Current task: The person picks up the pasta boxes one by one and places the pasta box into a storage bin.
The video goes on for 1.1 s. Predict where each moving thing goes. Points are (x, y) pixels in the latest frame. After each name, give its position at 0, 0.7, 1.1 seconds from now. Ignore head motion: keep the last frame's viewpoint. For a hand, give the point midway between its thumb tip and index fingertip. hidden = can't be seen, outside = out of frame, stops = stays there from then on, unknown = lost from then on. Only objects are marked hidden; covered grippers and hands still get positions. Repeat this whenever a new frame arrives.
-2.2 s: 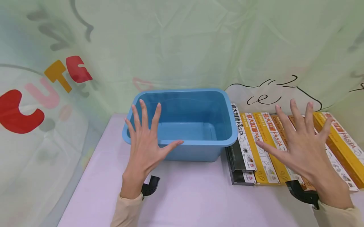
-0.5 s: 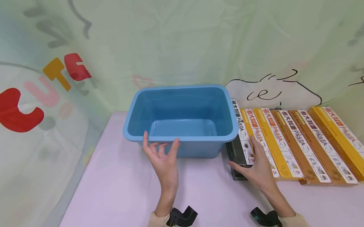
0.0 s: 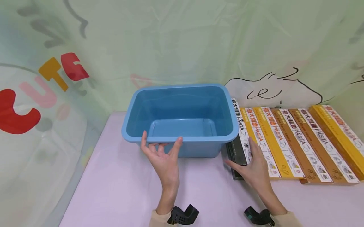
black and white pasta box: (239, 134) (242, 133) (254, 129)
right hand: (247, 149) (256, 148) (270, 148)

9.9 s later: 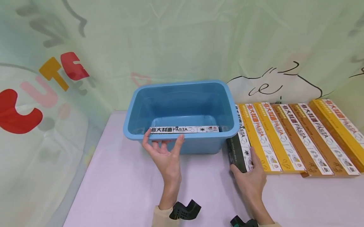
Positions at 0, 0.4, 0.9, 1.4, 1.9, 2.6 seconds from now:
black and white pasta box: (239, 139) (253, 136) (256, 109) (210, 91) (191, 104) (188, 111)
right hand: (252, 156) (265, 159) (277, 139) (241, 110) (220, 108) (208, 106)

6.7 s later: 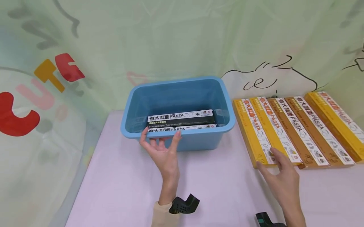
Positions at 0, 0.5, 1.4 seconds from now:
right hand: (274, 156) (267, 155) (266, 147)

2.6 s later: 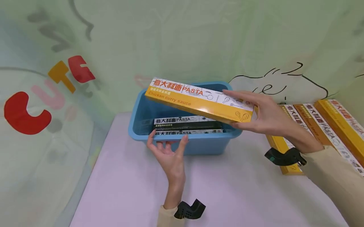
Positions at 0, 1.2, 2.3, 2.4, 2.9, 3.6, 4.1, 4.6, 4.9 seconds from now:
yellow and white pasta box: (200, 101) (185, 124) (188, 129) stops
yellow and white pasta box: (284, 145) (284, 145) (284, 145) (284, 145) (284, 145) (284, 145) (284, 145) (281, 138) (279, 139)
right hand: (237, 109) (210, 120) (211, 119) (211, 118) (230, 118) (295, 137) (301, 151) (300, 153) (294, 156)

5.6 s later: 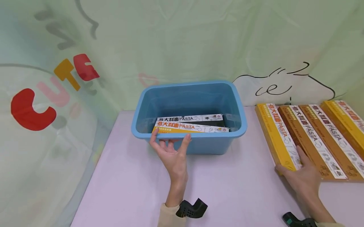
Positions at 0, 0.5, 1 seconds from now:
yellow and white pasta box: (279, 137) (277, 124) (238, 94)
right hand: (297, 155) (300, 146) (279, 117)

